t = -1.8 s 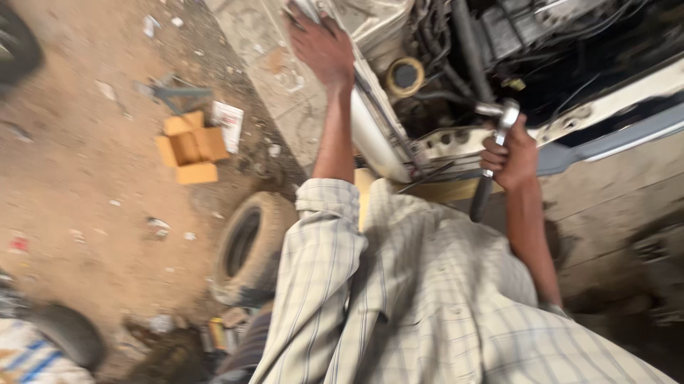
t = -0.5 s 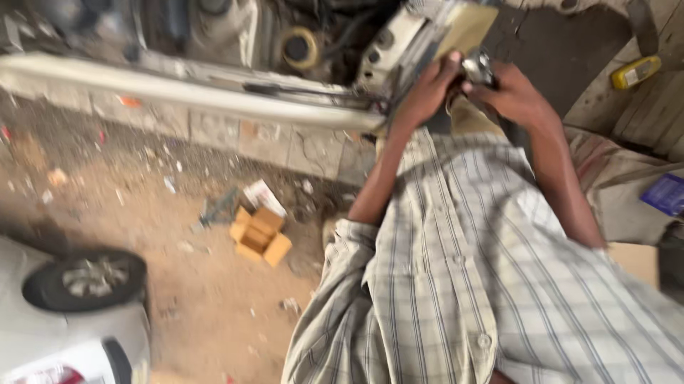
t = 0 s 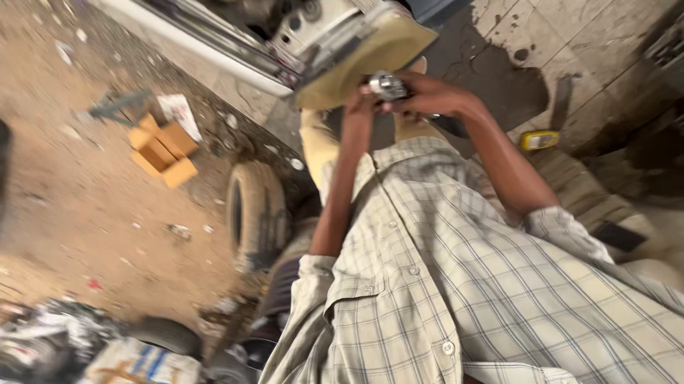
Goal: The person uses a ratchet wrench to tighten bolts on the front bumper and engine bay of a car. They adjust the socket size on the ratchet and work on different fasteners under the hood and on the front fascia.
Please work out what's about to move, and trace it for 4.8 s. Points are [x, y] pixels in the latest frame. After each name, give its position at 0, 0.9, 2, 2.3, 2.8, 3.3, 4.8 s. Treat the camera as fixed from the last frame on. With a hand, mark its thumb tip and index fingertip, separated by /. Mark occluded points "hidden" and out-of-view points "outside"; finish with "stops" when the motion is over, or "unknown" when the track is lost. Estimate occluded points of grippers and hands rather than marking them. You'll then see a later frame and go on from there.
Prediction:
chrome ratchet wrench with black grip: [404, 94] [357, 66] [443, 51] outside outside outside outside
left hand: [365, 88]/[371, 79] [304, 20]/[307, 4] [393, 68]/[399, 50] [480, 55]/[488, 26] outside outside [482, 6]/[483, 4]
right hand: [388, 112]/[381, 84] [342, 87]/[341, 83] [469, 86]/[453, 62] [594, 2]/outside [507, 20]/outside outside outside

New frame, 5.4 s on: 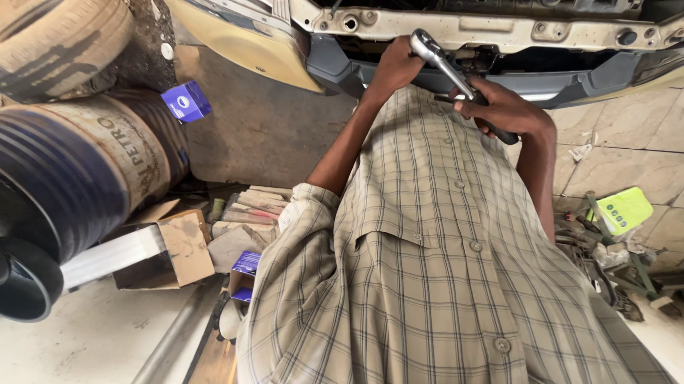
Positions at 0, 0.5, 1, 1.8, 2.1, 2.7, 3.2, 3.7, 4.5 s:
chrome ratchet wrench with black grip: [462, 84] [464, 72] [458, 78] [447, 79] [438, 81] [385, 76] [298, 76] [253, 35] outside
left hand: [418, 59]/[423, 59] [427, 57]/[434, 57] [424, 61]/[428, 54] [425, 52]/[423, 40] [419, 51]/[420, 43] [369, 42]/[373, 37] [283, 42]/[285, 25] outside outside
right hand: [454, 109]/[455, 99] [460, 103]/[458, 83] [452, 106]/[451, 89] [434, 97]/[440, 92] [426, 97]/[434, 83] [370, 76]/[363, 79] [280, 70]/[280, 81] [231, 21]/[235, 32] outside

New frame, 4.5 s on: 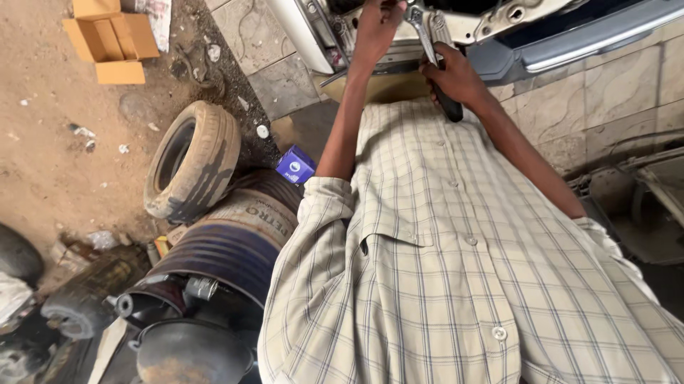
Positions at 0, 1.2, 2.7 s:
chrome ratchet wrench with black grip: [433, 60] [404, 44] outside
left hand: outside [413, 40]/[404, 49] outside
right hand: [420, 63]/[424, 63] [410, 64]/[404, 64] outside

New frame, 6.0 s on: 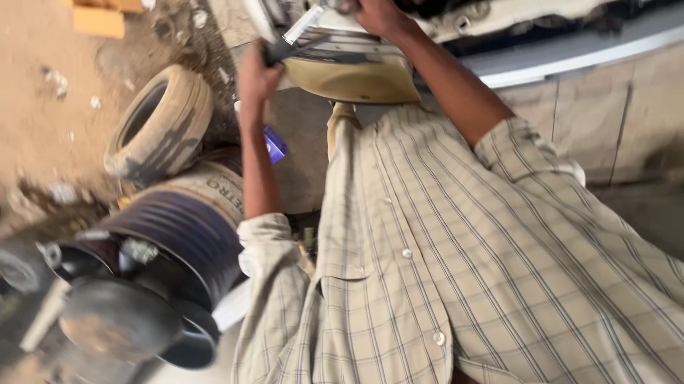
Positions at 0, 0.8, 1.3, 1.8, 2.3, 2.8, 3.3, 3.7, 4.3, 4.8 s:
chrome ratchet wrench with black grip: [295, 32] [352, 42] [349, 30] outside [317, 27] [353, 34] [313, 32] [296, 1] [359, 40] [395, 35]
left hand: [278, 65]/[268, 48] [383, 69]/[383, 77] [376, 61]/[352, 45] [259, 25]/[245, 1] [322, 64]/[308, 48] [387, 68]/[366, 63] [310, 67]/[298, 55] [274, 28]/[256, 11] [375, 87]/[363, 80] [429, 64]/[423, 61]

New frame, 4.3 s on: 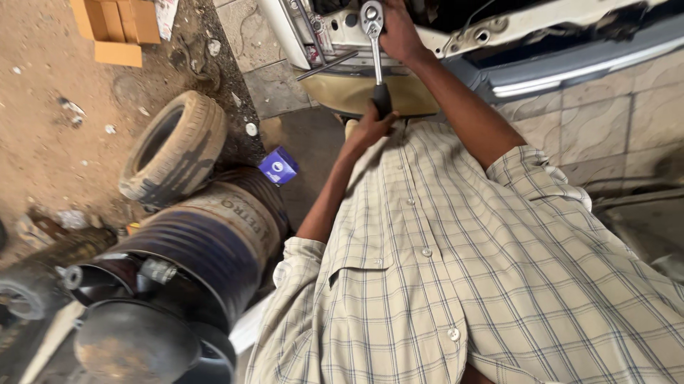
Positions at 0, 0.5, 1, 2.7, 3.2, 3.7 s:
chrome ratchet wrench with black grip: [378, 69] [414, 64] [398, 77] [406, 76] [350, 53] [349, 50]
left hand: [396, 111]/[382, 105] [447, 89]/[439, 87] [418, 110]/[405, 105] [430, 104]/[406, 98] [335, 89]/[320, 78] [341, 98]/[326, 76]
right hand: [376, 28]/[371, 13] [378, 39]/[378, 15] [390, 32]/[390, 9] unknown

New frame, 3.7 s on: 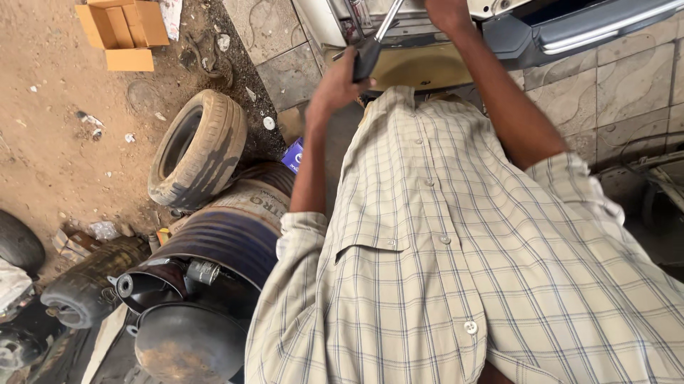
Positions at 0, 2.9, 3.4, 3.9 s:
chrome ratchet wrench with black grip: [383, 30] [401, 44] [399, 38] [397, 33]
right hand: outside [386, 11]/[385, 22] [407, 20]/[416, 25] [383, 19]/[388, 27]

